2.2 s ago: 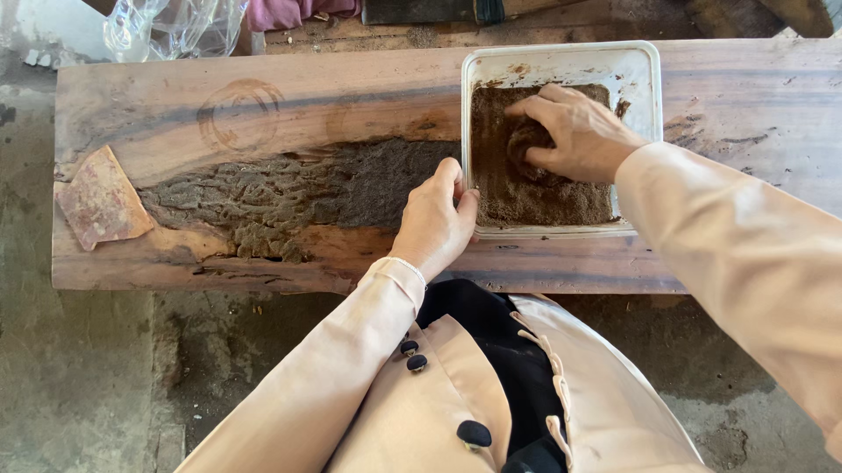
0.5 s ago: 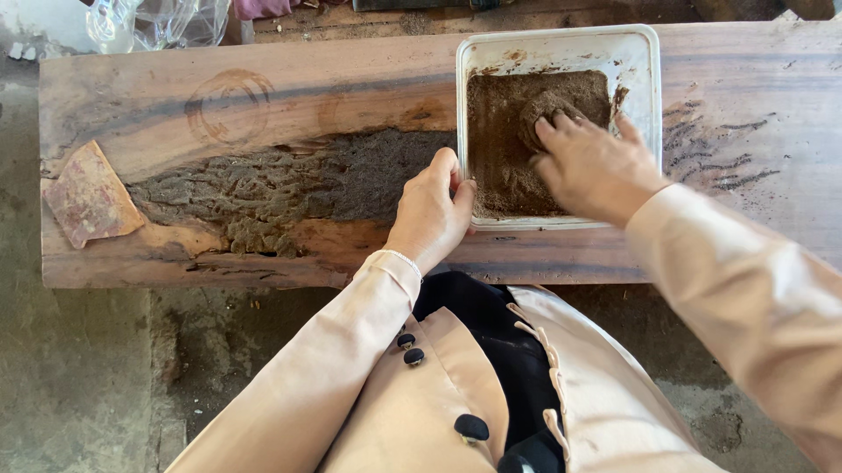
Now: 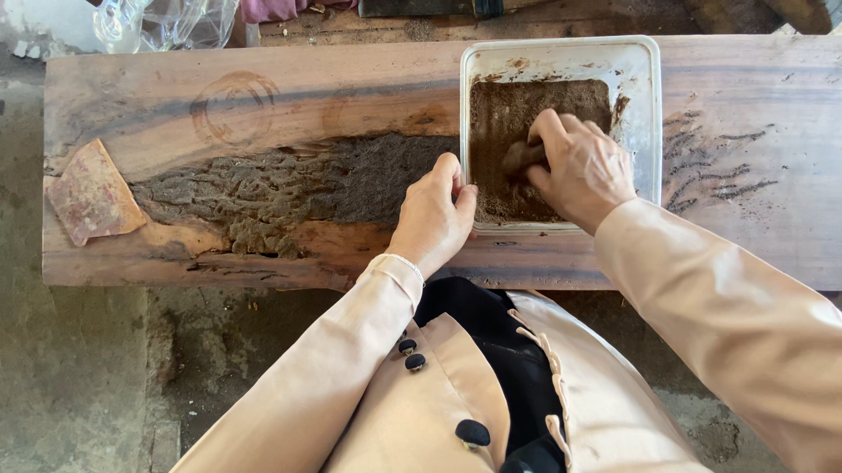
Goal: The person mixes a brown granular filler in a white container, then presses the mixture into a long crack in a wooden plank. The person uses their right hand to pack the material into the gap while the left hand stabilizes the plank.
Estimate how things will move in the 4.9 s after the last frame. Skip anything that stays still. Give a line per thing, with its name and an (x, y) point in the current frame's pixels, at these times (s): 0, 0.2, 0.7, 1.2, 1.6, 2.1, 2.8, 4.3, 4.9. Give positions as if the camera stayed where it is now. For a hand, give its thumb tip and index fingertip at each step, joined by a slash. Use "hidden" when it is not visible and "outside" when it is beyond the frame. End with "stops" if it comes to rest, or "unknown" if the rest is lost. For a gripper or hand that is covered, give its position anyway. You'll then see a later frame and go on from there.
lump of brown filler: (529, 158) (558, 125) (542, 127) (536, 131) (555, 147) (547, 146) (530, 121) (559, 105) (534, 131)
right hand: (540, 169)/(548, 144) (560, 128)/(573, 103) (574, 113)/(578, 107) (520, 134)/(527, 112) (543, 189)/(542, 138) (531, 169)/(567, 104) (522, 149)/(517, 115) (553, 128)/(568, 78) (563, 193)/(577, 166)

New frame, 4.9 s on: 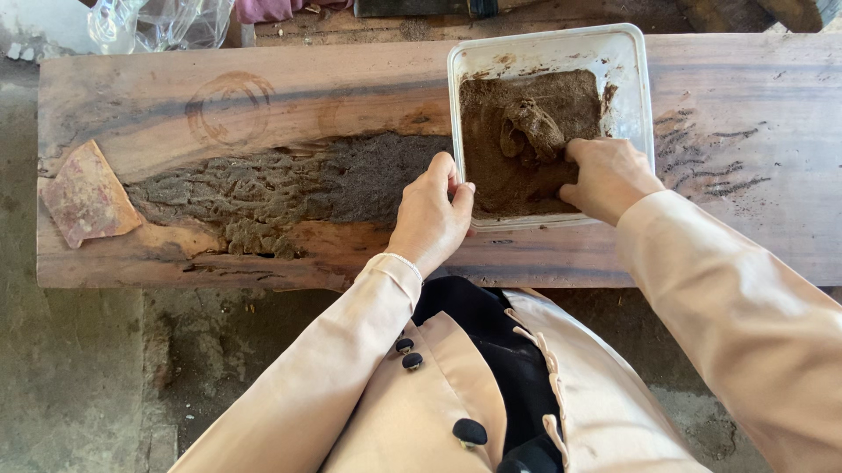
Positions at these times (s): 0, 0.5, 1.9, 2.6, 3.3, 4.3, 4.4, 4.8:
lump of brown filler: (530, 130) (529, 129) (543, 134) (544, 134) (539, 159) (541, 125) (542, 124) (534, 148)
right hand: (560, 192)/(574, 165) (527, 171)/(521, 125) (534, 164)/(541, 110) (559, 93)/(570, 65) (568, 144)/(565, 130) (570, 128)/(573, 114) (569, 99)/(578, 83) (534, 152)/(546, 111)

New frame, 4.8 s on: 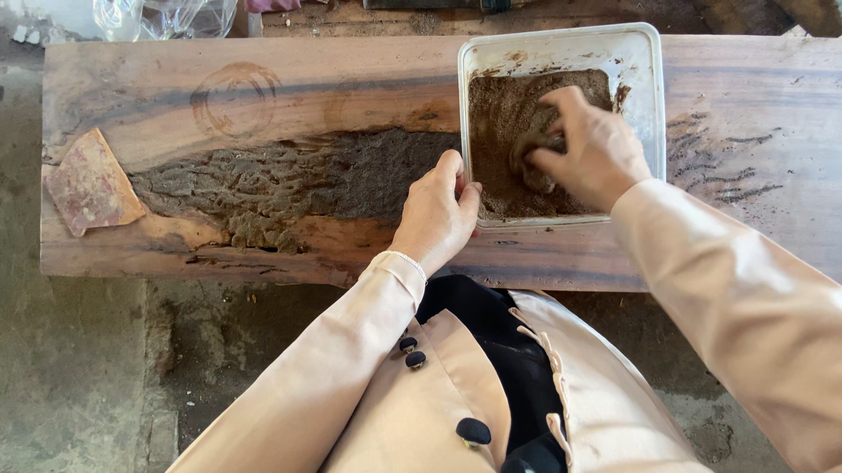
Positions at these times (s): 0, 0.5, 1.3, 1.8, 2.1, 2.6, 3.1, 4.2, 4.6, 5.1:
lump of brown filler: (541, 147) (544, 110) (562, 119) (560, 131) (559, 124) (559, 124) (551, 139) (543, 140) (549, 146) (544, 151)
right hand: (541, 151)/(555, 109) (529, 143)/(533, 103) (567, 97)/(576, 66) (589, 143)/(604, 130) (531, 205)/(553, 193) (491, 199)/(488, 187) (554, 152)/(559, 107) (563, 114)/(549, 104) (546, 180)/(541, 150) (551, 165)/(587, 125)

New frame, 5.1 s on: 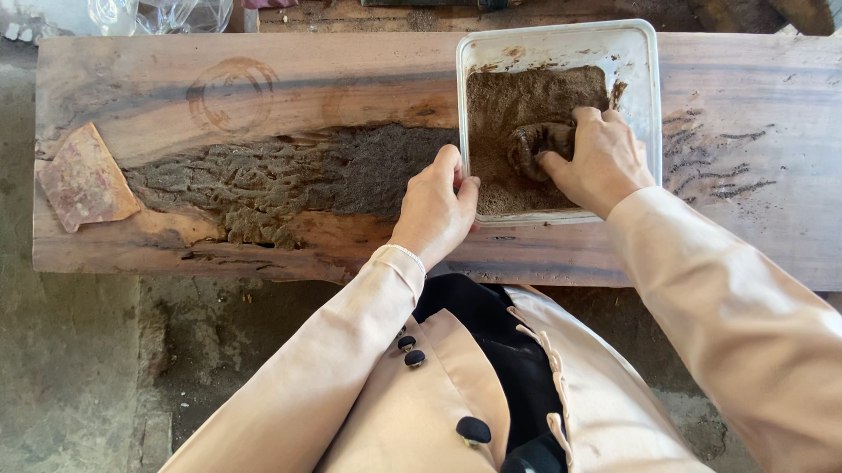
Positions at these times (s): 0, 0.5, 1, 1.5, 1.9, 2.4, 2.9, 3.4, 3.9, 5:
lump of brown filler: (541, 150) (554, 113) (545, 120) (506, 173) (507, 172) (499, 141) (535, 118) (536, 120) (525, 135) (502, 147)
right hand: (547, 164)/(583, 124) (553, 140)/(577, 105) (570, 91)/(574, 71) (512, 141)/(505, 112) (502, 169)/(494, 147) (504, 126)/(494, 89) (541, 141)/(546, 83) (563, 97)/(575, 75) (524, 180)/(518, 125) (544, 122)/(527, 114)

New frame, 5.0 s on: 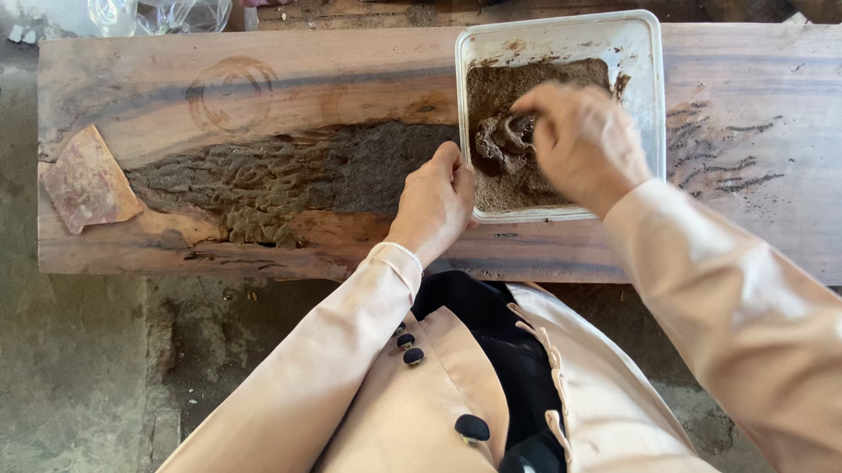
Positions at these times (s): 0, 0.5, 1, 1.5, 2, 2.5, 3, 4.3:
lump of brown filler: (504, 142) (501, 154) (502, 178) (541, 99) (541, 99) (538, 102) (532, 101) (527, 136)
right hand: (546, 117)/(529, 109) (516, 140)/(517, 118) (499, 185)/(485, 163) (485, 162)/(475, 136) (496, 192)/(491, 181) (522, 150)/(522, 100) (546, 127)/(537, 110) (563, 114)/(560, 96)

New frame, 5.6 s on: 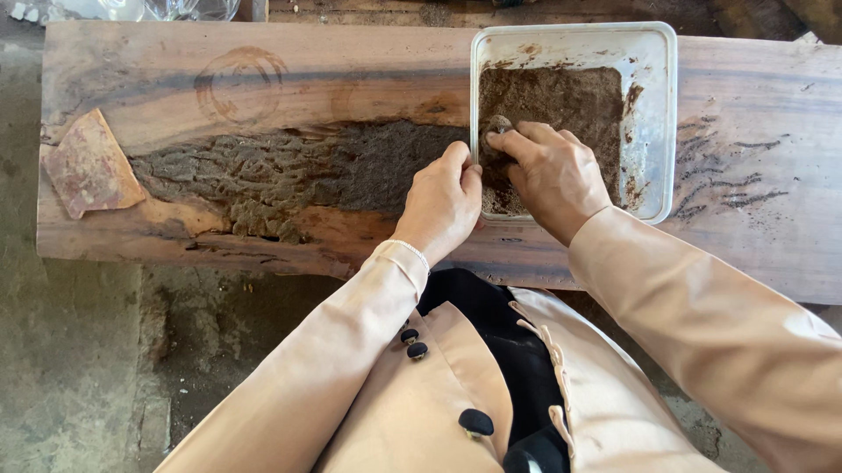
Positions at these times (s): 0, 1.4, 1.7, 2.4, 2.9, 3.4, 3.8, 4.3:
lump of brown filler: (499, 147) (499, 165) (532, 111) (535, 111) (532, 117) (532, 110) (531, 115) (502, 135)
right hand: (510, 168)/(497, 138) (503, 178)/(500, 147) (560, 102)/(560, 66) (485, 201)/(485, 188) (552, 108)/(543, 103) (545, 154)/(531, 121) (569, 115)/(569, 93) (494, 164)/(493, 93)

